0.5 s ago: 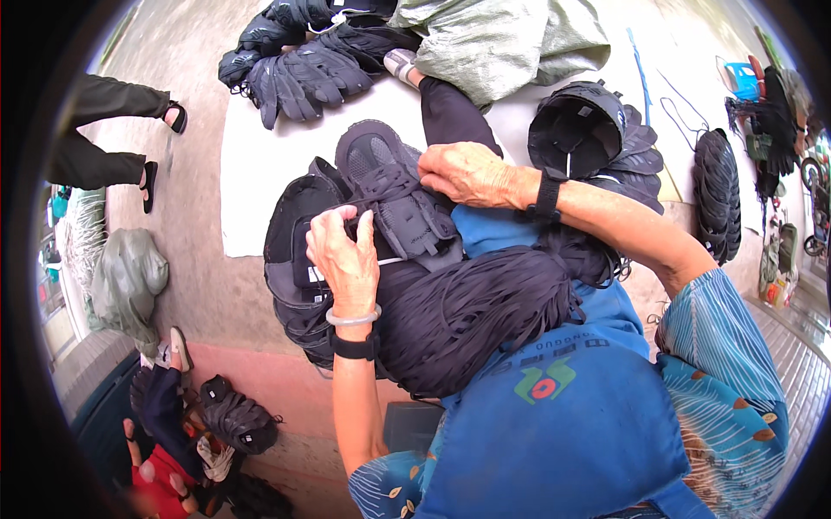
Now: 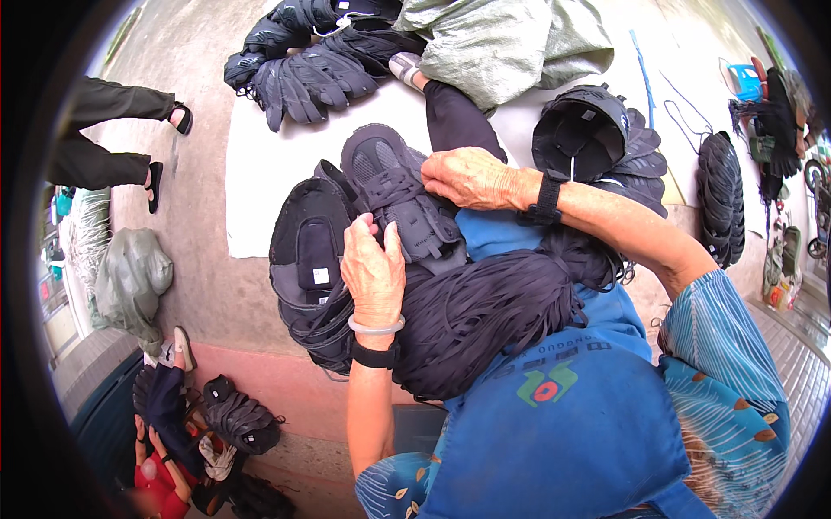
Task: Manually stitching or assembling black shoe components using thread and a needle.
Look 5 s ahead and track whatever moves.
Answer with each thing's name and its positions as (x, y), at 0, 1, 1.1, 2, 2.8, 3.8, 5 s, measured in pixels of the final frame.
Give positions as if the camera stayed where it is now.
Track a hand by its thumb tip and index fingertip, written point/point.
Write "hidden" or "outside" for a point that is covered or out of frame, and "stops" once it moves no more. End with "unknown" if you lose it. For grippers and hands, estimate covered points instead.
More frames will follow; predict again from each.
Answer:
black shoelace: (392, 192) (397, 189) (396, 189) (361, 230) (381, 257) (540, 269) (441, 229)
left hand: (391, 227)/(370, 220) (382, 208)/(382, 205) (384, 209)/(383, 206) (422, 257)/(421, 249) (393, 290)/(388, 280) (428, 186)/(451, 186) (382, 208)/(375, 203)
right hand: (429, 190)/(435, 182) (429, 212)/(435, 192) (430, 211)/(435, 192) (428, 204)/(428, 196) (405, 282)/(405, 280) unknown

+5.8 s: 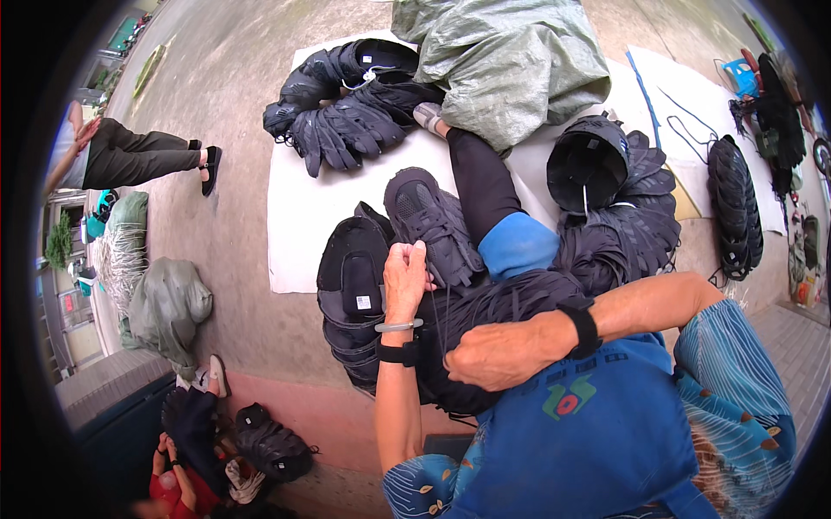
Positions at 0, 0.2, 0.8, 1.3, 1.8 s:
black shoelace: (445, 311) (439, 313) (436, 230) (436, 229) (443, 226)
left hand: (420, 244)/(419, 258) (427, 256)/(427, 268) (446, 266)/(424, 241) (445, 264)/(437, 240) (439, 262)/(435, 262)
right hand: (470, 378)/(476, 369) (465, 377)/(470, 369) (456, 235)/(455, 226) (455, 233)/(455, 228) (464, 217)/(472, 214)

